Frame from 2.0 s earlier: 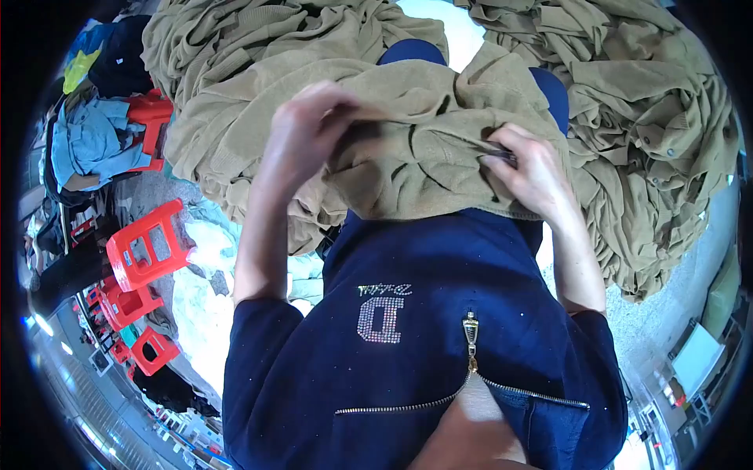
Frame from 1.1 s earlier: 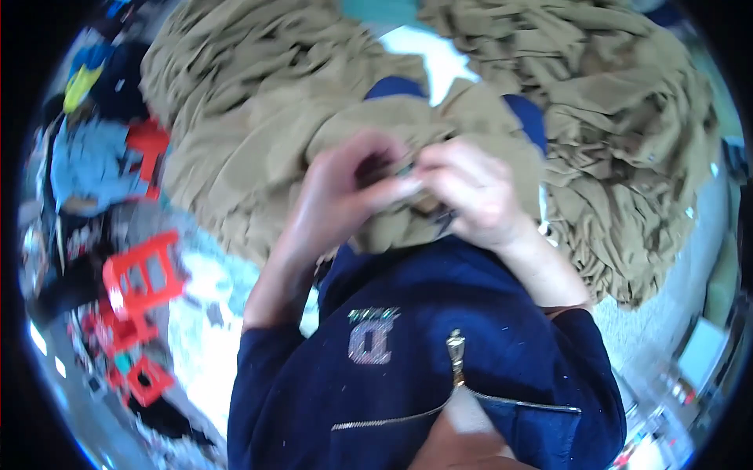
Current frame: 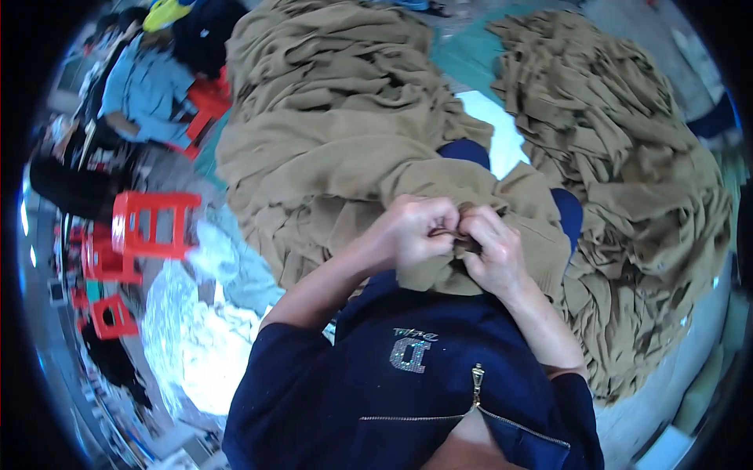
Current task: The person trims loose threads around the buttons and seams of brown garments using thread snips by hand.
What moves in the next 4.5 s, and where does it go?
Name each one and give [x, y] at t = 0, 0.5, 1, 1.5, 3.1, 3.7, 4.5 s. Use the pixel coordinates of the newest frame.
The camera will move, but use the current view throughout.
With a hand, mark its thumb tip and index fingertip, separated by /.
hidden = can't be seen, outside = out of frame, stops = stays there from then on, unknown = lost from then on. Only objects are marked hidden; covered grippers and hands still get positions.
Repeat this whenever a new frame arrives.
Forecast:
black thread snips: [467, 243] [484, 217] hidden hidden [552, 294] [646, 341] [612, 302]
brown cardigan with white tag: [429, 206] [431, 215] [559, 87] hidden hidden hidden hidden
brown buttoned cardigan: hidden [312, 172] [312, 172] [343, 179] [510, 227] [530, 241] [467, 217]
left hand: [448, 239]/[445, 230] [448, 232]/[448, 223] [369, 187]/[363, 186] [354, 142]/[362, 130] [441, 240]/[451, 218] [266, 118]/[272, 115] [368, 188]/[364, 185]
right hand: [467, 245]/[462, 234] [474, 215]/[480, 203] [631, 87]/[628, 85] [701, 163]/[701, 156] [541, 298]/[550, 278] [642, 315]/[647, 315] [600, 296]/[602, 290]

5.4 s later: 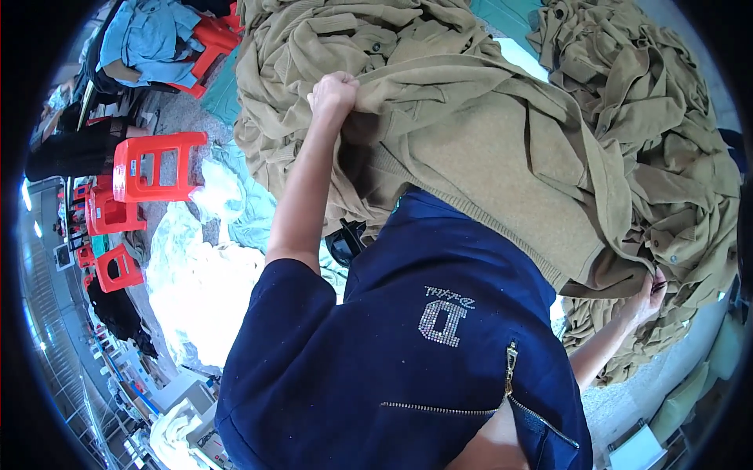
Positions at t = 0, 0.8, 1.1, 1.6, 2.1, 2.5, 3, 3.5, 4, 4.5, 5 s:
black thread snips: hidden [545, 220] [546, 218] [553, 183] [554, 182] [552, 195] [592, 199] [572, 191] [508, 228] [515, 192] [497, 197]
brown buttoned cardigan: [494, 159] [507, 138] [503, 143] [503, 142] [502, 142] [486, 153] [490, 155] [480, 146] [486, 145] [486, 138] [479, 157]
left hand: [358, 80]/[349, 74] [537, 163]/[537, 156] [521, 190]/[525, 160] [524, 171]/[529, 155] [513, 160]/[521, 146] [417, 95]/[415, 91] [455, 128]/[454, 133] [462, 182]/[453, 162] [488, 179]/[488, 168] [480, 182]/[477, 166] [428, 133]/[430, 124]
right hand: [650, 274]/[655, 268] [544, 197]/[552, 186] [534, 197]/[542, 186] [531, 176]/[548, 170] [534, 168]/[549, 164] [550, 199]/[554, 189] [581, 199]/[585, 186] [558, 182]/[564, 166] [505, 199]/[508, 189] [501, 183]/[513, 172] [507, 205]/[512, 192]

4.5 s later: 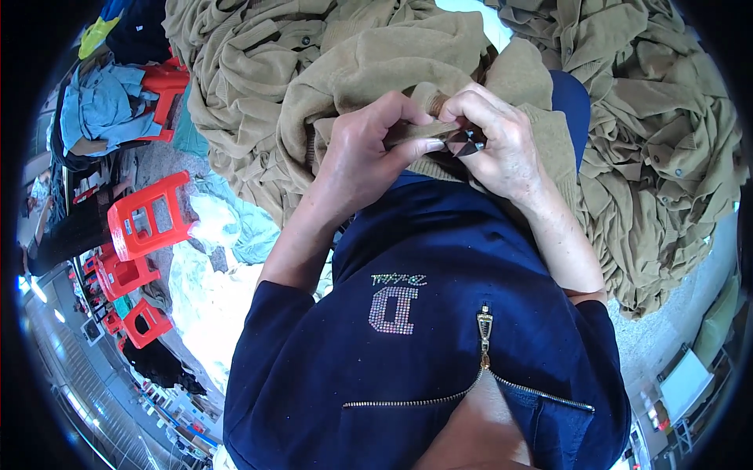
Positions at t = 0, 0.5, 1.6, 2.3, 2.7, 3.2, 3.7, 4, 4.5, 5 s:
black thread snips: [467, 140] [460, 150] [582, 107] [428, 167] [482, 153] [499, 144] [487, 171] hidden hidden hidden
brown buttoned cardigan: [418, 94] [427, 115] [454, 117] [417, 111] [385, 106] [414, 107] [413, 121] [428, 128] [359, 145] [354, 144]
left hand: [427, 141]/[417, 125] [369, 108]/[366, 98] [372, 70]/[375, 62] [423, 136]/[424, 116] [429, 151]/[429, 144] [377, 101]/[387, 90] [328, 115]/[335, 108] [368, 155]/[371, 140] [433, 163]/[429, 148] [450, 179]/[449, 167]
right hand: [450, 135]/[457, 119] [474, 156]/[474, 141] [554, 99]/[558, 79] [452, 155]/[441, 148] [467, 149]/[472, 137] [494, 156]/[498, 139] [464, 172]/[471, 159] [618, 114]/[624, 98] [484, 196]/[480, 185] [464, 228]/[457, 214]

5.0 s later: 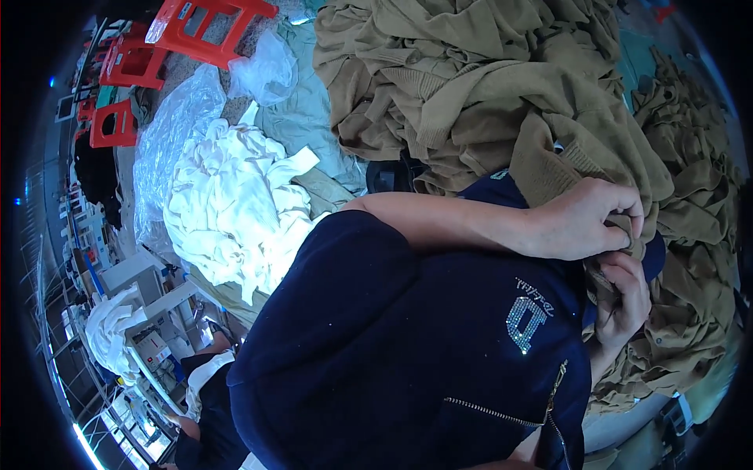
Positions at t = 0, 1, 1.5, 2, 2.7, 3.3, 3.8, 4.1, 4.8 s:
black thread snips: hidden [608, 310] hidden hidden hidden hidden hidden [658, 374] [654, 371]
brown buttoned cardigan: [576, 147] [688, 238] [673, 278] [668, 287] [670, 286] [620, 193] [618, 184] [623, 190] [624, 193]
left hand: [624, 241]/[631, 235] [643, 238]/[645, 235] [608, 223]/[620, 213] [599, 217]/[618, 215] [624, 213]/[629, 214] [600, 129]/[603, 124] [599, 122]/[596, 119] [608, 127]/[602, 123] [612, 130]/[604, 126]
right hand: [597, 276]/[609, 266] [622, 271]/[636, 271] [609, 257]/[624, 259] [607, 234]/[629, 240] [631, 248]/[638, 254] [653, 403]/[655, 396] [670, 382]/[668, 382] [664, 376]/[663, 375] [663, 374]/[662, 373]

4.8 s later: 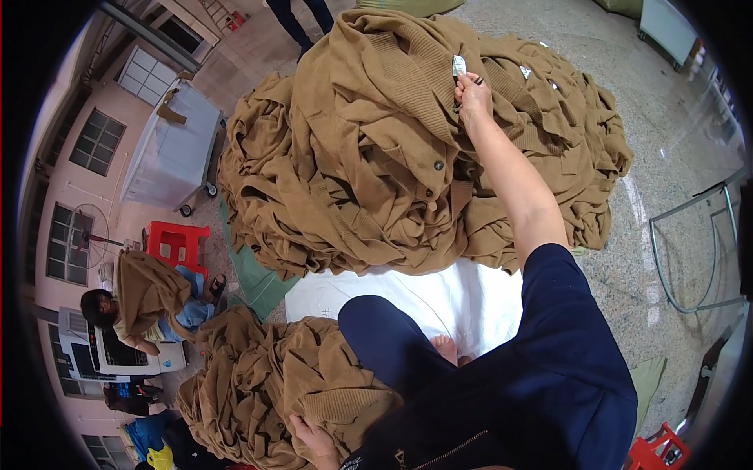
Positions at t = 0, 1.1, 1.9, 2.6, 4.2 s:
black thread snips: [468, 89] [472, 99] [447, 194] [452, 205] [456, 210]
brown cardigan with white tag: [388, 100] [389, 102] [395, 126] [398, 138] [398, 140]
brown buttoned cardigan: [332, 390] [333, 389] [339, 376] stops
left hand: [304, 415]/[306, 418] [304, 411]/[307, 413] [400, 208]/[409, 204] [436, 189]/[439, 185] [441, 196]/[442, 191]
right hand: [458, 71]/[459, 73] [465, 82]/[470, 87] [434, 182]/[434, 190] [446, 179]/[442, 181] [455, 186]/[453, 187]

